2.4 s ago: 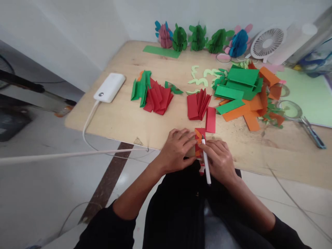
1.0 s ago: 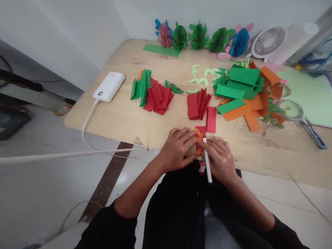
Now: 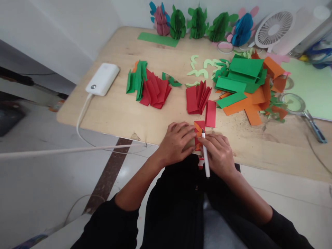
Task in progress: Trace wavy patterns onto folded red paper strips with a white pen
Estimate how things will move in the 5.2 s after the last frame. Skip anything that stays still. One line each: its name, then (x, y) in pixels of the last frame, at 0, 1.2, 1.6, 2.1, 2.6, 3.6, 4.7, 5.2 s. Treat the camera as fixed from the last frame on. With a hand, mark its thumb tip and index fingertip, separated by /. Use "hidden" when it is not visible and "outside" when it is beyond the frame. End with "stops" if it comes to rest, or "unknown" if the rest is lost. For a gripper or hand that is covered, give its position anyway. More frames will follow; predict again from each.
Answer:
white pen: (205, 155) (205, 156) (205, 157) (224, 145) (217, 130) (216, 130) (222, 140) (223, 144)
right hand: (204, 146)/(197, 139) (205, 146)/(196, 139) (204, 145)/(197, 140) (208, 136)/(203, 129) (202, 125)/(201, 124) (202, 125)/(200, 125) (208, 134)/(206, 131) (209, 138)/(207, 135)

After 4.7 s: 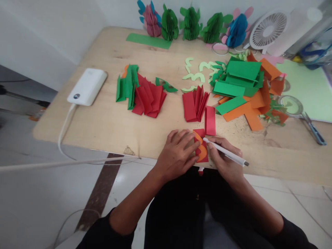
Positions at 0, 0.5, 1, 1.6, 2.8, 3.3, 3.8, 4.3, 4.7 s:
white pen: (226, 151) (227, 156) (228, 159) (228, 160) (231, 150) (230, 150) stops
right hand: (210, 145)/(207, 142) (211, 149)/(209, 146) (212, 151)/(210, 149) (212, 152)/(210, 150) (213, 146)/(212, 147) stops

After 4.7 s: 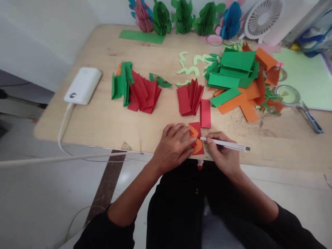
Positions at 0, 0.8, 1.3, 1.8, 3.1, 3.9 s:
white pen: (225, 144) (226, 146) (229, 149) (230, 152) (232, 159) (221, 164)
right hand: (206, 140)/(206, 141) (208, 141)/(208, 143) (210, 144)/(209, 145) (212, 146)/(211, 147) (212, 151)/(211, 153) (204, 157)/(202, 160)

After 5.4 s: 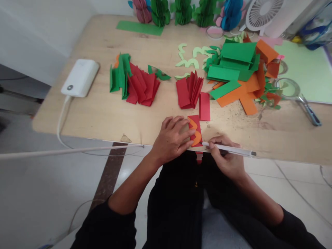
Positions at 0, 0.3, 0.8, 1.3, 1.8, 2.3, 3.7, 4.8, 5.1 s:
white pen: (228, 149) (229, 149) (228, 150) (224, 153) (229, 149) (229, 149) (230, 145) (212, 153) (211, 153)
right hand: (210, 143)/(210, 147) (210, 143)/(209, 147) (210, 144)/(208, 148) (206, 147)/(205, 151) (210, 144)/(209, 148) (211, 144)/(209, 148) (212, 138)/(210, 141) (203, 143)/(197, 135) (203, 143)/(197, 134)

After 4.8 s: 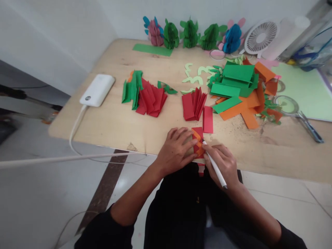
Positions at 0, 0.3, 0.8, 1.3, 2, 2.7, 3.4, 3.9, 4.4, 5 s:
white pen: (215, 165) (215, 165) (214, 166) (215, 166) (216, 164) (215, 143) (213, 144) (214, 147) stops
left hand: (198, 155)/(197, 143) (196, 155)/(196, 143) (194, 155)/(195, 142) (192, 155)/(196, 143) (188, 158)/(195, 144) stops
right hand: (206, 155)/(201, 147) (206, 155)/(201, 146) (206, 155)/(199, 146) (206, 154)/(200, 146) (206, 154)/(200, 145) (200, 138)/(197, 137) (199, 139)/(196, 137) (200, 140)/(196, 138) stops

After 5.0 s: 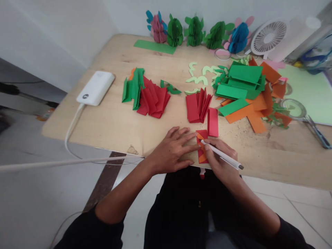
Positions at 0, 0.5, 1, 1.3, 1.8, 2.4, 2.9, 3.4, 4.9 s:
white pen: (222, 154) (218, 150) (225, 153) (224, 154) (226, 156) (226, 155) (224, 155) (229, 150) (226, 150)

